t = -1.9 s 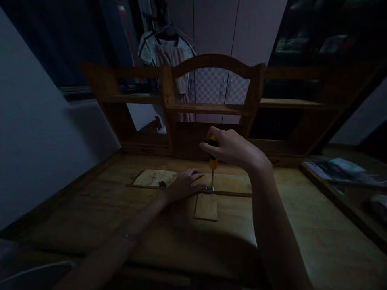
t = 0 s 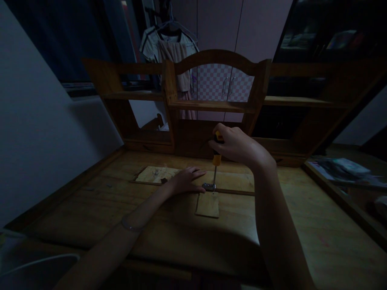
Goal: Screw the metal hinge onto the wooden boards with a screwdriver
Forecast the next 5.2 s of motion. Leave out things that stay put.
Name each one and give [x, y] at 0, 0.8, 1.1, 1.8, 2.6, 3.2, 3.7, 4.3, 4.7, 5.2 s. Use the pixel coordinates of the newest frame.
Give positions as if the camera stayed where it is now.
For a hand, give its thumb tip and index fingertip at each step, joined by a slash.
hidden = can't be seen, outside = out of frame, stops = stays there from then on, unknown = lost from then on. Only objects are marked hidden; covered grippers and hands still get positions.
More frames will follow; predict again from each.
left hand: [205, 192]/[208, 172] [198, 193]/[205, 173] [197, 191]/[204, 178] [197, 191]/[204, 183] [198, 192]/[204, 186] [197, 191]/[202, 186] [202, 193]/[204, 174] [204, 192]/[208, 172] stops
right hand: [211, 142]/[214, 135] [211, 141]/[215, 135] [211, 140]/[215, 135] [212, 141]/[215, 135] [212, 140]/[214, 134] [214, 141]/[214, 136] [211, 146]/[215, 140] [209, 142]/[216, 139] [210, 144]/[213, 141] [213, 142]/[214, 145]

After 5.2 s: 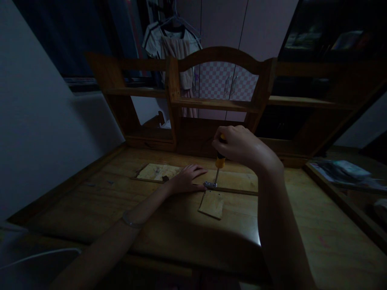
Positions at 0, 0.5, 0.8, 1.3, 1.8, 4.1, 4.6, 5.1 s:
yellow and black screwdriver: [221, 160] [221, 160] [220, 160] [220, 161] [219, 161] [227, 144] [224, 159] [222, 158]

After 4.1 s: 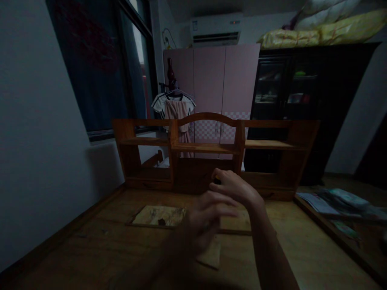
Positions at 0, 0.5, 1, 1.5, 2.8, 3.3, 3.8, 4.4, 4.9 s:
yellow and black screwdriver: [216, 184] [215, 197] [213, 197] [213, 196] [214, 197] [214, 197] [214, 197] [216, 197] [212, 197]
right hand: [212, 184]/[214, 181] [213, 180]/[214, 182] [210, 181]/[211, 180] [209, 179]/[210, 180] [210, 179]/[206, 172] [212, 170]/[218, 178] [219, 181]/[213, 176] [214, 179]/[212, 180] [212, 186]/[207, 180]

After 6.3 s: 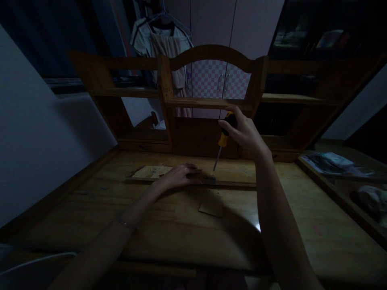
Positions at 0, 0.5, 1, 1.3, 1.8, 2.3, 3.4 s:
yellow and black screwdriver: [223, 140] [212, 145] [211, 145] [207, 149] [208, 151] [245, 124] [264, 214]
right hand: [221, 123]/[224, 112] [210, 127]/[212, 115] [207, 129]/[210, 118] [203, 133]/[204, 124] [201, 133]/[212, 134] [248, 93]/[259, 107] [289, 224]/[284, 212]

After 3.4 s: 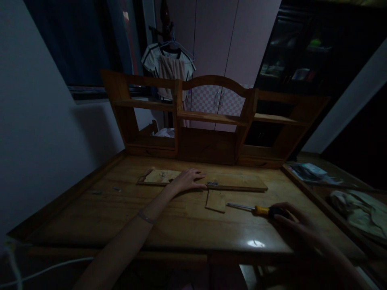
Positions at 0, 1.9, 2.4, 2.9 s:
yellow and black screwdriver: [259, 211] [268, 215] stops
small square wooden board: [216, 201] [224, 197] [220, 202] [216, 200]
left hand: [205, 187]/[206, 176] [204, 190]/[208, 190] stops
right hand: [279, 216]/[275, 208] [232, 191]/[230, 195] [227, 196]/[226, 193] [220, 196]/[228, 189]

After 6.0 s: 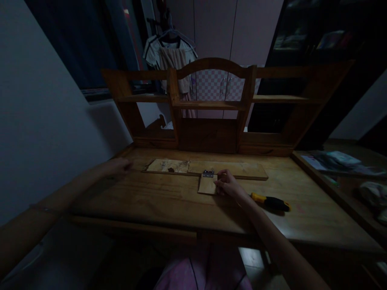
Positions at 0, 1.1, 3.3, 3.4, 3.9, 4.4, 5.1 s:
yellow and black screwdriver: [263, 201] [263, 201] [263, 201] [263, 201] [263, 201] [263, 201] [263, 175]
left hand: [135, 159]/[132, 161] [202, 173]/[206, 171] [200, 166]/[197, 176] [202, 169]/[199, 180] [206, 174]/[203, 179] stops
right hand: [215, 181]/[220, 175] [214, 180]/[219, 176] [214, 180]/[219, 176] [214, 179]/[219, 176] [214, 180]/[219, 176] [231, 174]/[232, 170] [278, 177]/[276, 168]

